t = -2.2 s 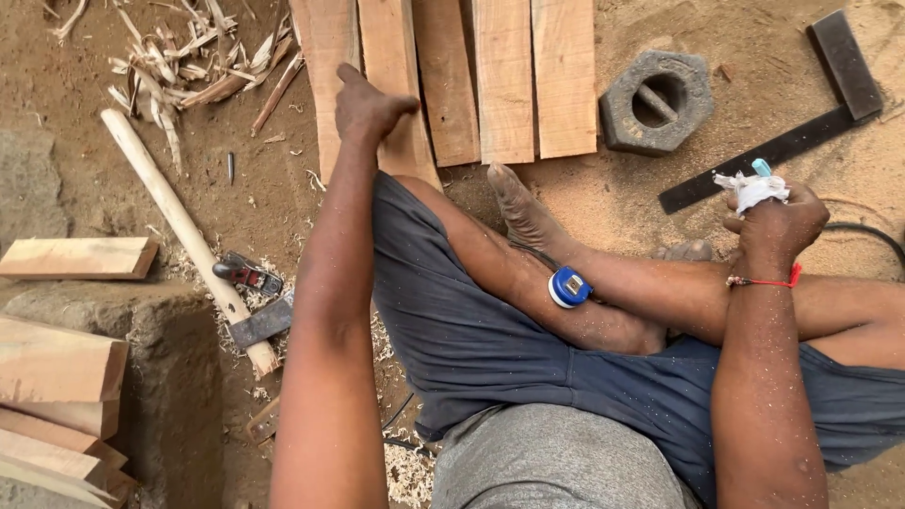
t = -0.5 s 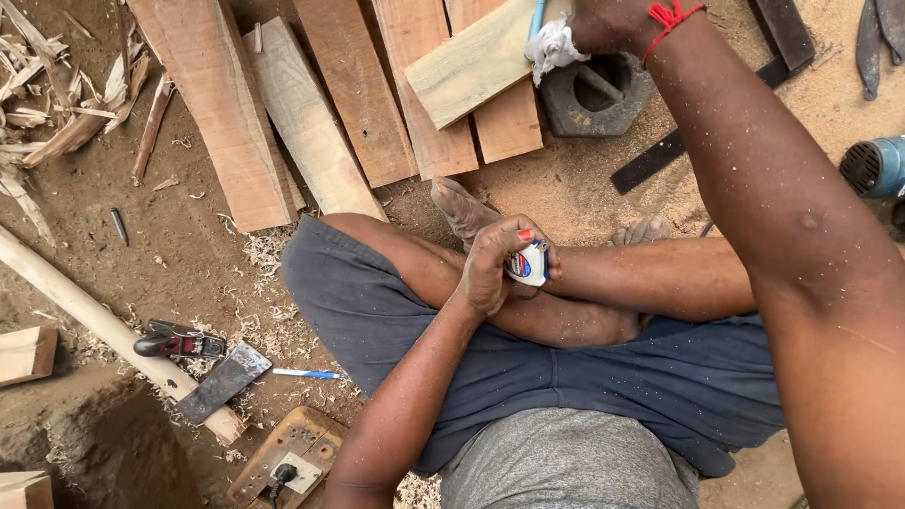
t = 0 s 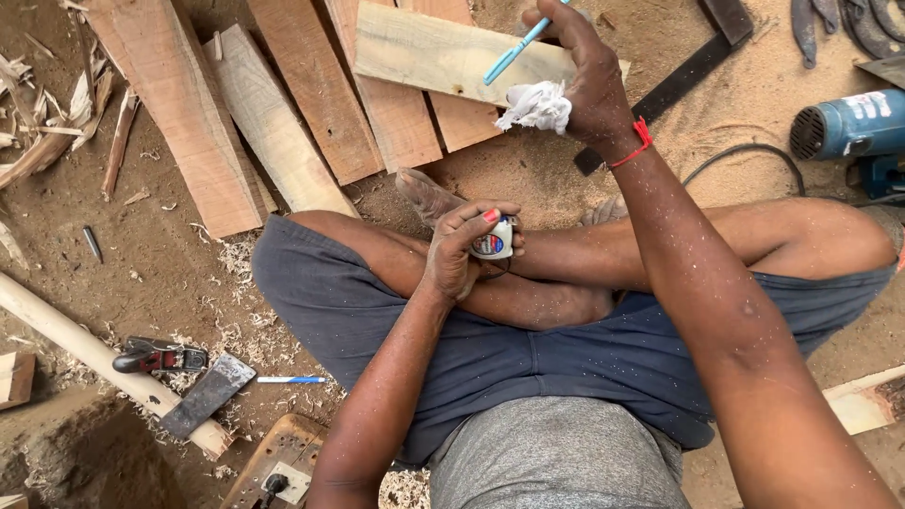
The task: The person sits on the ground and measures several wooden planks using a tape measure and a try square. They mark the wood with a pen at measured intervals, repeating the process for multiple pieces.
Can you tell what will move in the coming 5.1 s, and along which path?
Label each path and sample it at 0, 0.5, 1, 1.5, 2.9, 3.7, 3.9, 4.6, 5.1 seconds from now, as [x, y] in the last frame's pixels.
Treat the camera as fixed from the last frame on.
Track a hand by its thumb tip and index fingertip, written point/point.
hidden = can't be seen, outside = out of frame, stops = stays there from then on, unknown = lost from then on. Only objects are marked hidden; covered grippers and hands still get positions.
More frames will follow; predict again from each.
pale yellowish wooden plank: [464, 57] [493, 67] stops
blue tape measure: [491, 238] [357, 114] [387, 139] [581, 227] hidden hidden hidden [571, 243] [568, 266]
light blue pen: [520, 47] [684, 86] [711, 104] [679, 159] [624, 186] [691, 201] [700, 193] [650, 192] [647, 189]
left hand: [491, 214]/[514, 208] [372, 85]/[339, 47] [420, 121]/[427, 114] [647, 224]/[632, 214] [679, 309]/[675, 295] [664, 303]/[670, 291] [689, 317]/[689, 307] [642, 245]/[636, 228] [631, 267]/[629, 247]
right hand: [508, 104]/[539, 15] [641, 85]/[685, 94] [656, 97]/[675, 110] [619, 156]/[645, 163] [585, 185]/[597, 165] [651, 213]/[675, 174] [667, 201]/[686, 164] [640, 193]/[625, 171] [631, 192]/[625, 170]

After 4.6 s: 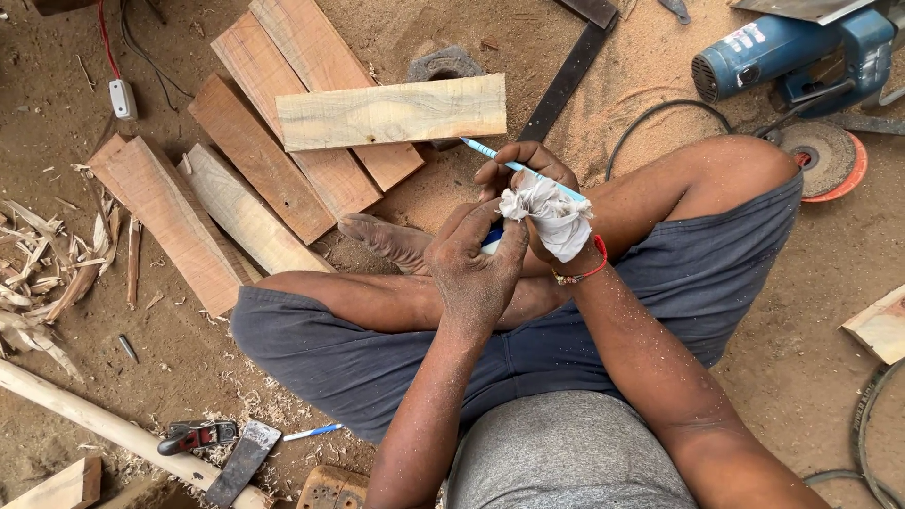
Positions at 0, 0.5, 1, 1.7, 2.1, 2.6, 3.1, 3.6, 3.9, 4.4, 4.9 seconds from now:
blue tape measure: [492, 236] [500, 257] [452, 233] [319, 165] [296, 147] [299, 160] [307, 136] stops
light blue pen: [526, 171] [525, 169] [541, 178] [563, 90] [543, 90] [566, 44] [557, 78] [539, 86] [537, 87] [515, 94] [559, 60]
left hand: [514, 216]/[506, 203] [521, 238]/[512, 221] [426, 211]/[436, 186] [340, 160]/[333, 158] [309, 139]/[301, 142] [320, 149]/[311, 148] [319, 126]/[316, 124] [318, 124]/[317, 125] [319, 124]/[316, 125] [321, 124]/[318, 127] [313, 121]/[313, 124]
right hand: [514, 174]/[502, 160] [510, 176]/[504, 159] [512, 186]/[502, 171] [531, 112]/[532, 98] [519, 82]/[519, 73] [604, 7]/[581, 35] [528, 72]/[524, 72] [503, 84]/[504, 72] [494, 87]/[500, 75] [479, 98]/[481, 82] [531, 59]/[530, 48]

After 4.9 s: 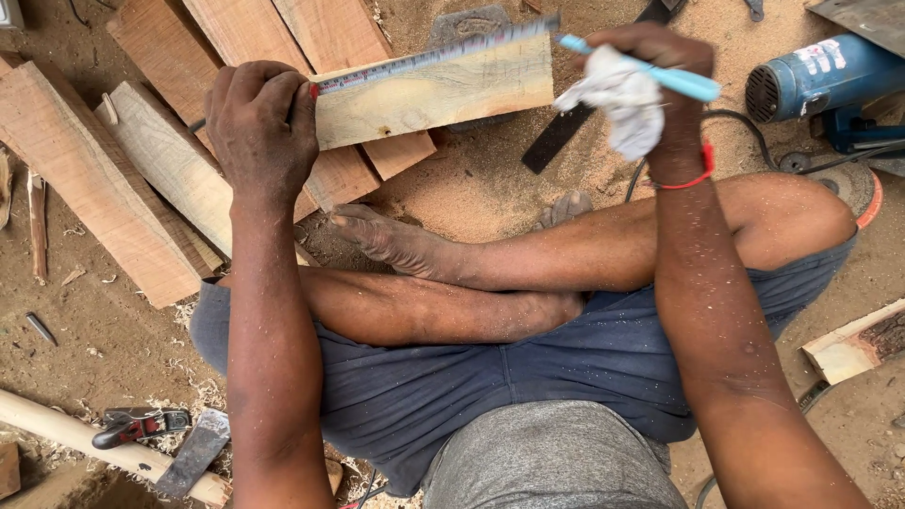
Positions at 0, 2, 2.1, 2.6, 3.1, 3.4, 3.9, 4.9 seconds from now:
pale yellowish wooden plank: [420, 93] [421, 91] [415, 93] [409, 91] [402, 97] [401, 98] stops
blue tape measure: [291, 96] [491, 300] stops
black metal try square: [648, 20] hidden [466, 44] [506, 81] [500, 90] stops
light blue pen: [641, 68] [603, 94] [575, 100] [577, 73] [578, 82] [575, 82] [592, 72] [570, 96]
right hand: [607, 60]/[605, 42] [580, 74]/[582, 54] [544, 95]/[552, 71] [542, 70]/[544, 51] [540, 75]/[541, 57] [545, 68]/[544, 51] [560, 53]/[556, 46] [530, 105]/[535, 98]

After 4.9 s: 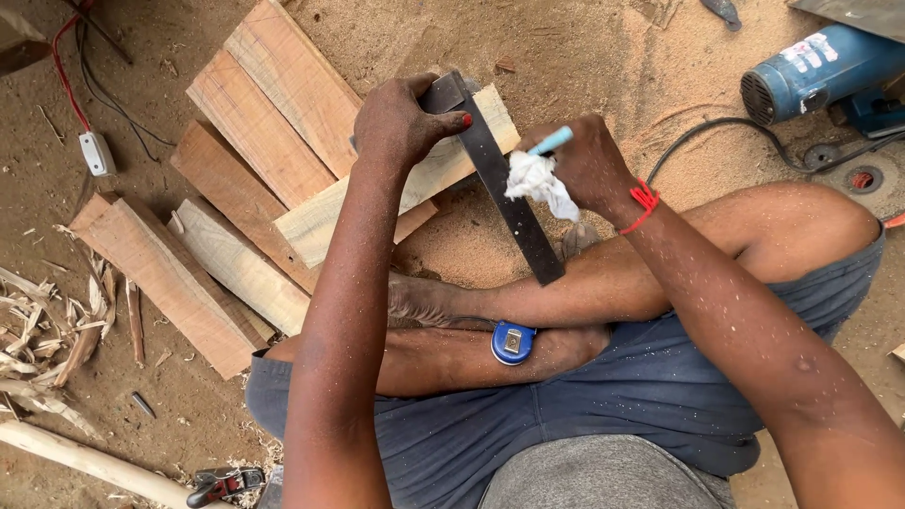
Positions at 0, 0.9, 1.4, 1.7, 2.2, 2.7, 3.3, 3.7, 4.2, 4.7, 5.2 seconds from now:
black metal try square: [485, 153] [442, 104] [497, 122] [483, 139] [480, 144] [484, 144] [471, 156] [471, 152] [479, 145] [477, 132] [465, 113]
light blue pen: [547, 144] [543, 123] [618, 139] [598, 160] [603, 171] [608, 170] [521, 101] [523, 81] [574, 51] [597, 138] [585, 118]
left hand: [471, 130]/[437, 90] [448, 79]/[399, 80] [475, 158]/[453, 131] [475, 169]/[452, 140] [474, 169]/[452, 140] [477, 167]/[456, 142] [476, 168]/[455, 144] [477, 166]/[455, 143] [474, 166]/[455, 145] [445, 130]/[435, 117] [441, 124]/[433, 115]
right hand: [511, 158]/[516, 151] [516, 141]/[520, 85] [584, 121]/[576, 125] [557, 146]/[557, 143] [562, 155]/[559, 149] [564, 154]/[561, 152] [497, 114]/[495, 107] [502, 88]/[497, 89] [536, 63]/[533, 71] [553, 129]/[548, 115] [541, 108]/[536, 93]

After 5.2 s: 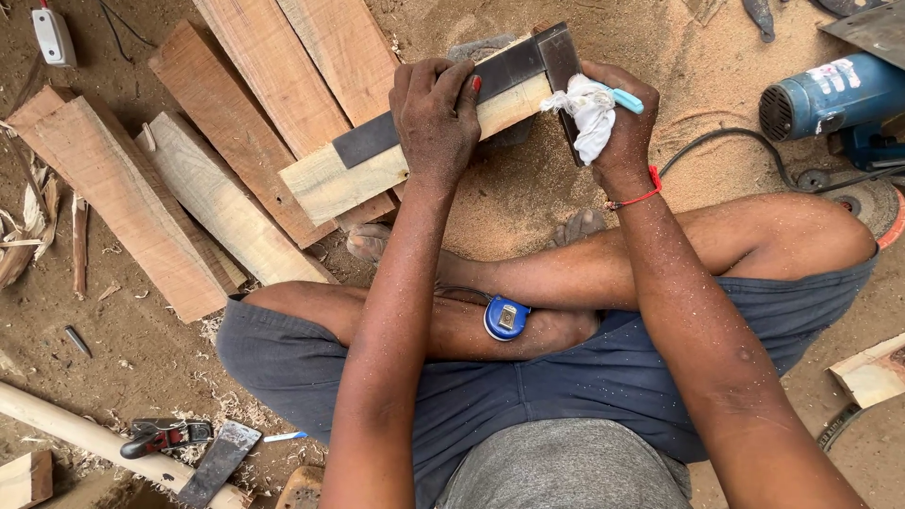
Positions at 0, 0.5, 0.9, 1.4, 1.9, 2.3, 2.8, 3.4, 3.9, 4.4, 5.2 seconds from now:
black metal try square: [502, 71] [496, 67] [495, 63] [495, 68] [500, 67] [495, 68] [499, 68] [526, 125] [526, 91] [527, 82] [515, 75]
light blue pen: [624, 99] [608, 82] [602, 73] [605, 82] [613, 85] [587, 65] [599, 47] [636, 164] [632, 178] [637, 163] [609, 63]
left hand: [475, 78]/[469, 65] [471, 81]/[464, 67] [466, 74]/[459, 64] [467, 70]/[458, 64] [467, 73]/[460, 65] [467, 72]/[460, 64] [467, 73]/[460, 64] [489, 84]/[439, 44] [549, 103]/[479, 22] stops
right hand: [582, 80]/[579, 63] [578, 66]/[579, 47] [577, 61]/[579, 40] [587, 65]/[581, 49] [592, 73]/[578, 75] [557, 57]/[551, 66] [588, 25]/[563, 40] [581, 154]/[584, 141] [580, 148]/[577, 144] [597, 129]/[595, 125] [582, 50]/[578, 30]

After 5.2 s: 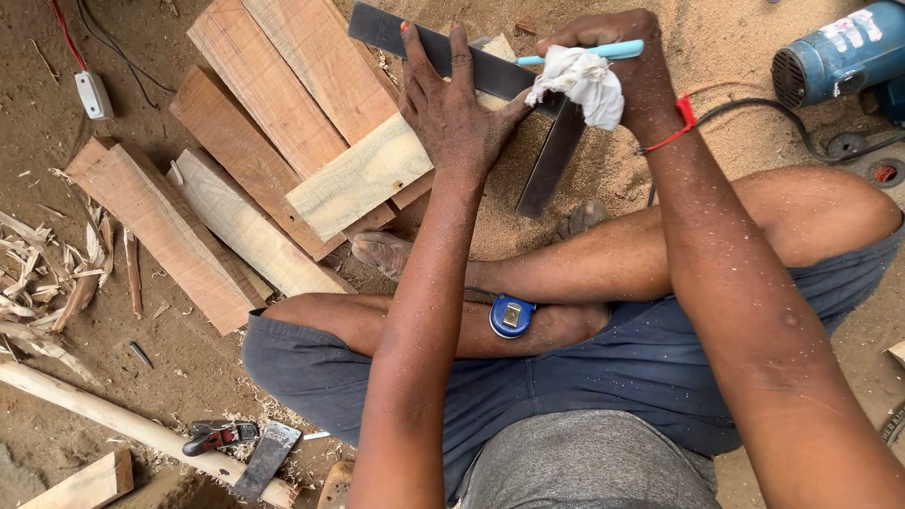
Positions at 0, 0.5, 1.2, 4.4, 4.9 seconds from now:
pale yellowish wooden plank: [407, 139] [407, 139] [407, 139] [407, 139] [327, 138]
black metal try square: [495, 76] [499, 76] [515, 77] [655, 21] [655, 39]
light blue pen: [583, 54] [594, 69] [659, 98] [708, 129] [671, 97]
left hand: [535, 92]/[458, 26] [537, 92]/[457, 27] [545, 144]/[520, 98] [559, 45]/outside [345, 123]/[290, 76]
right hand: [552, 45]/[547, 26] [560, 69]/[562, 55] [658, 94]/[648, 70] [669, 92]/[650, 101] [663, 91]/[637, 92]

